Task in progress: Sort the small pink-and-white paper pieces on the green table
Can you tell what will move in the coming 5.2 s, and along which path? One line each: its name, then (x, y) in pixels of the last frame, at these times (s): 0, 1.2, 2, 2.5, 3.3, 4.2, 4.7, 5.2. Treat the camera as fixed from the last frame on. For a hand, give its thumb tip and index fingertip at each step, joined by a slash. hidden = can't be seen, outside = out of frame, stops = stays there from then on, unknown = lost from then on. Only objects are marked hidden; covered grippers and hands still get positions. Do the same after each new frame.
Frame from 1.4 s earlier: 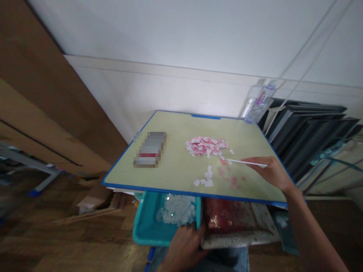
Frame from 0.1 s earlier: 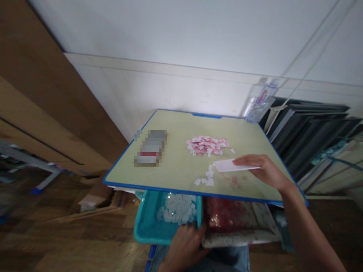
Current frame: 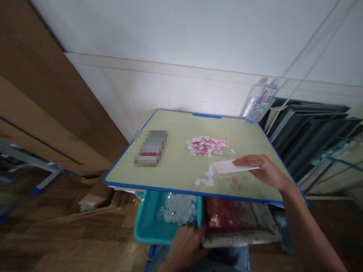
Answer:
white plastic scraper: (233, 167) (237, 170) (239, 169) (236, 168) (236, 168) (248, 160) (243, 159) (243, 174)
right hand: (245, 168)/(232, 168) (249, 170)/(239, 170) (248, 169)/(238, 168) (246, 168)/(237, 168) (247, 169)/(237, 168) (252, 164)/(253, 166) (247, 163)/(245, 164) (252, 175)/(244, 174)

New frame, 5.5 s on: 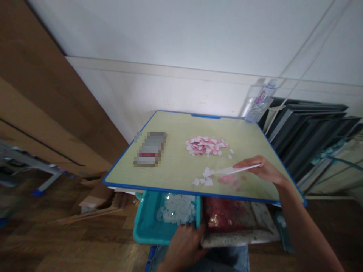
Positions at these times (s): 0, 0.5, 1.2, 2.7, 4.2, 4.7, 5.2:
white plastic scraper: (235, 171) (231, 171) (251, 169) (238, 179) (249, 155) (210, 172) (212, 186)
bunch of white paper pieces: (205, 178) (205, 178) (205, 178) (205, 178) (205, 178) (201, 176) (191, 177)
bunch of translucent pink pieces: (230, 181) (230, 180) (237, 186) (241, 204) hidden hidden hidden
right hand: (245, 171)/(235, 169) (240, 172)/(231, 169) (258, 172)/(252, 171) (247, 182)/(251, 183) (242, 173)/(236, 173) (215, 177)/(208, 175) (219, 187)/(209, 187)

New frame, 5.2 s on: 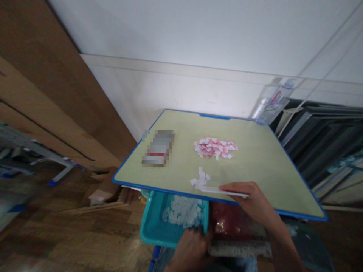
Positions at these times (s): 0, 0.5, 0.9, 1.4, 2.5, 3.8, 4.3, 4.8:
white plastic scraper: (223, 192) (225, 182) (223, 183) (214, 181) (217, 178) (215, 185) (221, 188) (245, 150)
speckled white tray: (241, 228) (240, 229) (239, 228) (239, 229) (239, 227) (240, 228) (239, 227) (248, 233)
bunch of white paper pieces: (201, 180) (198, 178) (193, 183) (186, 190) (186, 189) (181, 213) (181, 213) hidden
left hand: (214, 256)/(211, 234) (216, 257)/(212, 233) (215, 257)/(212, 236) (217, 257)/(212, 235) (216, 256)/(212, 236) (216, 257)/(211, 239) (217, 257)/(210, 242) (211, 263)/(208, 244)
right hand: (231, 194)/(221, 193) (231, 187)/(231, 192) (229, 188)/(230, 191) (220, 187)/(223, 192) (225, 180)/(224, 182) (221, 189)/(223, 194) (226, 193)/(228, 199) (248, 154)/(246, 152)

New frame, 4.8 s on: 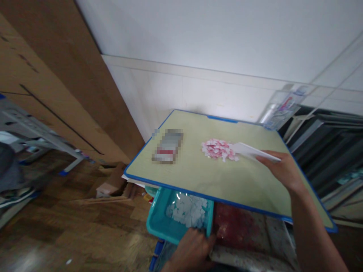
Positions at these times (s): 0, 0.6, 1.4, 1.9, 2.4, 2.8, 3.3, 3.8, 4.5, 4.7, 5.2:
white plastic scraper: (254, 153) (262, 153) (245, 152) (248, 161) (251, 154) (254, 163) (236, 161) (234, 166) (224, 173) (229, 183) (252, 176)
left hand: (214, 262)/(212, 244) (206, 260)/(207, 252) (203, 264)/(206, 246) (208, 261)/(208, 248) (210, 262)/(207, 249) (207, 261)/(207, 246) (208, 264)/(208, 247) (209, 265)/(208, 249) (210, 263)/(209, 248) stops
right hand: (257, 157)/(254, 155) (268, 159)/(266, 157) (250, 157)/(244, 154) (249, 166)/(241, 162) (255, 162)/(256, 159) (259, 170)/(256, 165) (242, 166)/(237, 163) (240, 171)/(235, 170) (231, 179)/(223, 173) (244, 188)/(232, 184) (258, 183)/(250, 180)

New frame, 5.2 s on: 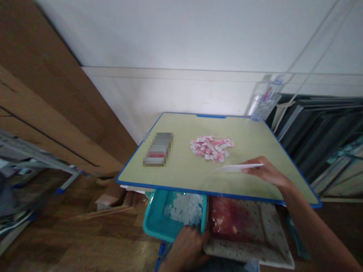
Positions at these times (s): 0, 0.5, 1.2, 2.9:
white plastic scraper: (238, 167) (234, 168) (239, 169) (260, 168)
speckled white tray: (245, 229) (246, 229) (247, 229) (238, 224)
left hand: (207, 254)/(207, 241) (207, 255)/(206, 240) (207, 254)/(208, 238) (206, 246)/(204, 233)
right hand: (244, 173)/(238, 171) (239, 172)/(231, 168) (244, 173)/(238, 169) (268, 176)/(266, 173)

